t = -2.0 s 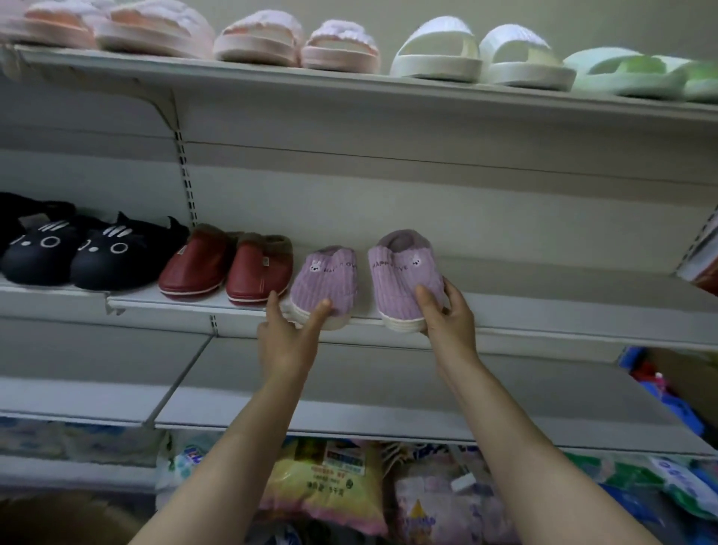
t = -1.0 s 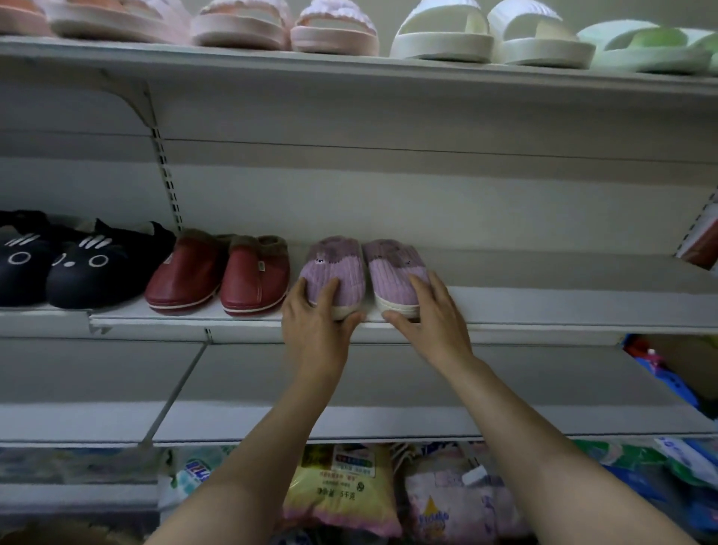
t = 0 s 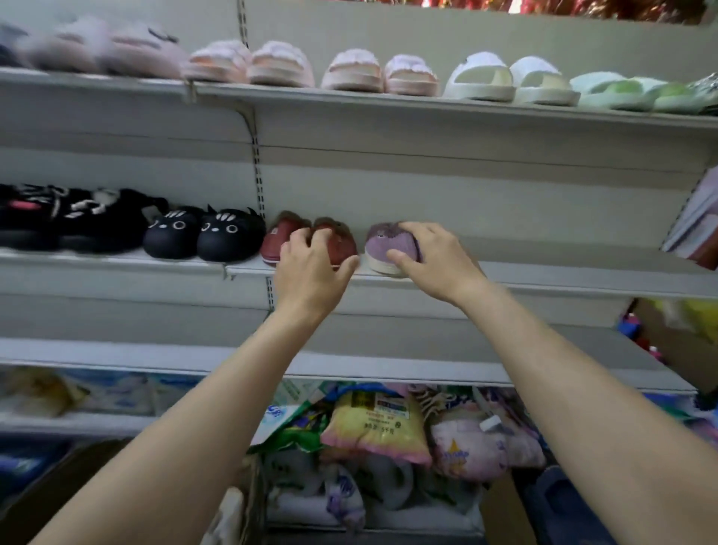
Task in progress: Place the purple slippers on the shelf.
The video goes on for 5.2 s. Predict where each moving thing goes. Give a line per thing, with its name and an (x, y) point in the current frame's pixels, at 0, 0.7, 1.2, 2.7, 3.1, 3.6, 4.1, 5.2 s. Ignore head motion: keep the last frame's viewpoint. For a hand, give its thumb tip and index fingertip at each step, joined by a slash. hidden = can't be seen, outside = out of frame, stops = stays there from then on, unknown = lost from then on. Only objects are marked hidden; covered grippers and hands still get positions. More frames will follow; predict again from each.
purple ribbed slipper: hidden outside (59, 508) outside (238, 470) (454, 357) (533, 264) (539, 254)
purple ribbed slipper: hidden outside outside (161, 518) (318, 451) (539, 357) (609, 273) (578, 258)
left hand: (354, 255)/(327, 233) (54, 371)/(22, 342) (49, 511)/(37, 508) outside (246, 514)/(222, 467) (461, 406)/(414, 352) (547, 295)/(502, 268) (531, 290)/(506, 262)
right hand: (389, 253)/(402, 230) (114, 358)/(139, 316) (91, 505)/(119, 484) (148, 539)/(185, 513) (321, 489)/(346, 454) (550, 397)/(570, 374) (621, 293)/(641, 284) (568, 277)/(577, 258)

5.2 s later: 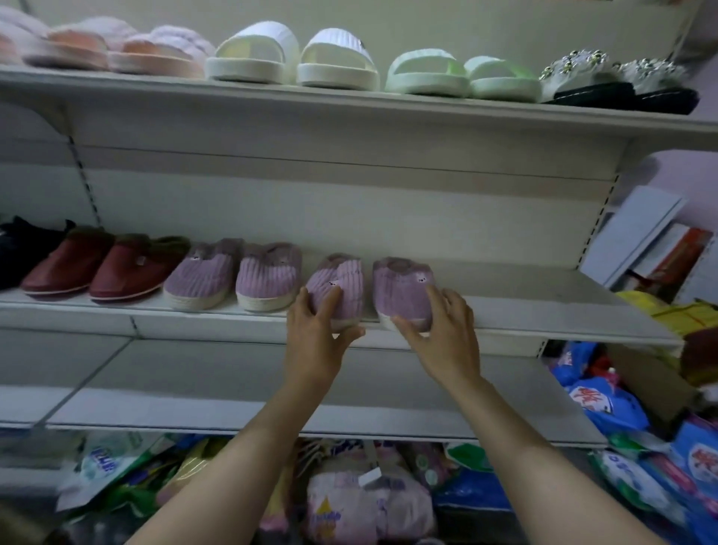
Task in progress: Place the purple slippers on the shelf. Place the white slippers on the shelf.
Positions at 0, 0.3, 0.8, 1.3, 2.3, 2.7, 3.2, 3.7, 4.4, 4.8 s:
left hand: (359, 330)/(335, 293) (358, 315)/(336, 282) (358, 312)/(330, 279) (130, 335)/(111, 284) outside outside outside outside outside outside
right hand: (397, 316)/(427, 287) (388, 319)/(415, 286) (391, 313)/(414, 283) (226, 313)/(248, 270) outside outside outside outside outside outside

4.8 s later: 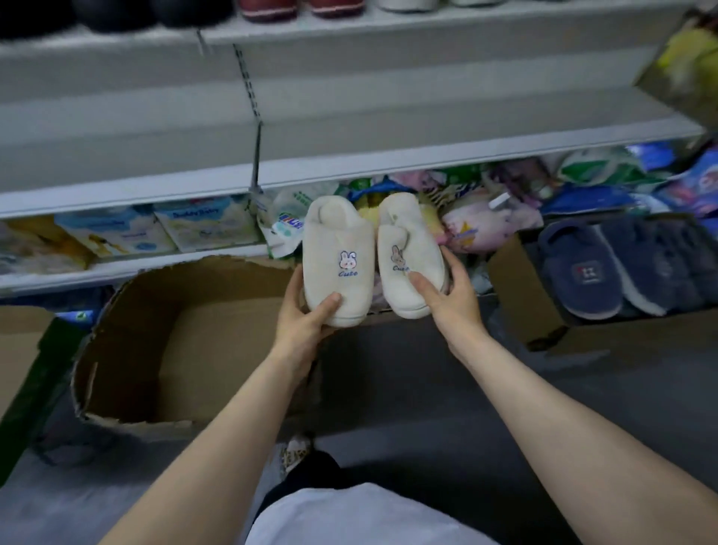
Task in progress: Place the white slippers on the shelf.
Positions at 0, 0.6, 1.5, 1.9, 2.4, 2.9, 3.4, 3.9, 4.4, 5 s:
white bunny slipper: (338, 260) (613, 117) outside outside outside outside outside outside outside hidden
white bunny slipper: (409, 254) outside outside outside outside outside outside outside outside hidden
left hand: (342, 299)/(311, 267) (627, 161)/(577, 122) outside outside outside outside outside outside outside (596, 271)/(566, 280)
right hand: (408, 274)/(431, 249) outside outside outside outside outside outside outside outside (627, 257)/(617, 243)

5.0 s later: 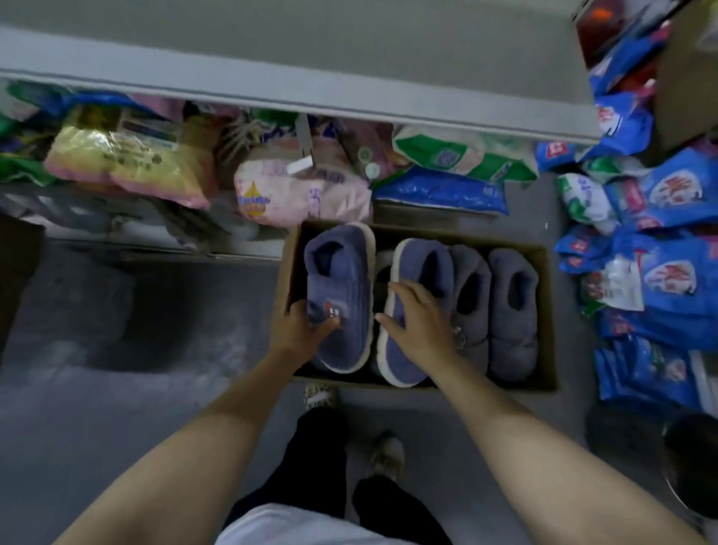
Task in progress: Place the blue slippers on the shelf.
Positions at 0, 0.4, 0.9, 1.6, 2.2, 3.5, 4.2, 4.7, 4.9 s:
blue slipper with patch: (340, 296) (336, 298) (329, 284) (238, 296) outside outside outside outside outside
blue slipper with patch: (416, 306) (414, 312) (406, 300) (335, 276) outside outside outside outside outside
left hand: (339, 318)/(314, 314) (346, 332)/(330, 326) (358, 339)/(341, 326) (229, 427)/(173, 375) outside unknown
right hand: (378, 315)/(391, 285) (408, 333)/(436, 296) (415, 348)/(421, 340) (331, 369)/(369, 309) outside unknown

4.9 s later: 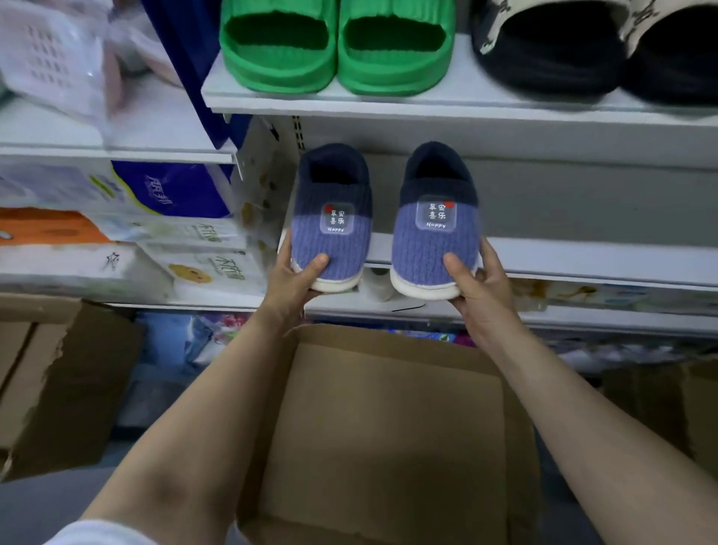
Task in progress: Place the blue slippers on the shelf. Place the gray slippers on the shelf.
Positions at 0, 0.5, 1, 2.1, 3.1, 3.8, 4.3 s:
blue slipper with patch: (332, 217) (329, 216) (329, 193) (340, 202) stops
blue slipper with patch: (436, 220) (415, 210) (402, 195) stops
left hand: (334, 258)/(310, 231) (343, 281)/(291, 236) (355, 261)/(304, 213) outside unknown
right hand: (443, 257)/(465, 231) (422, 238)/(443, 225) (379, 268)/(428, 217) outside unknown

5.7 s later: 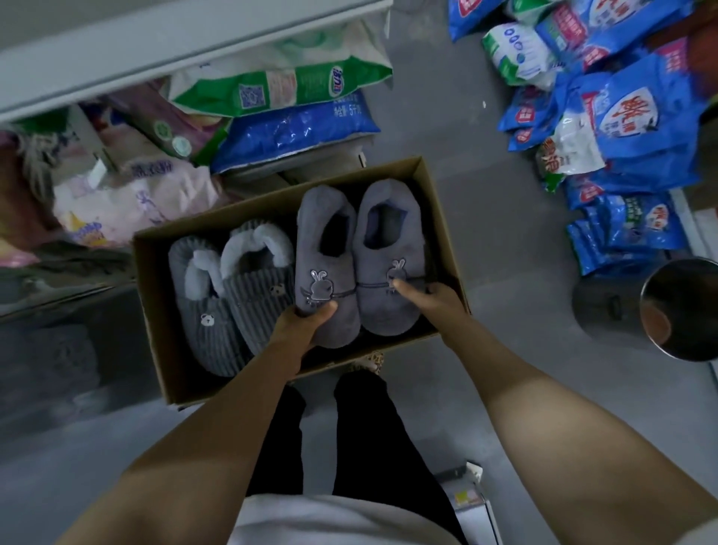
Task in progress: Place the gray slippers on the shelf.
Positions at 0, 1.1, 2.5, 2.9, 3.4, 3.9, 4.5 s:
gray plush rabbit slipper: (326, 265) outside outside outside outside outside outside
gray plush rabbit slipper: (389, 256) outside outside outside outside outside outside
left hand: (343, 301)/(328, 302) outside outside outside outside outside outside
right hand: (393, 280)/(404, 288) outside outside outside outside outside outside

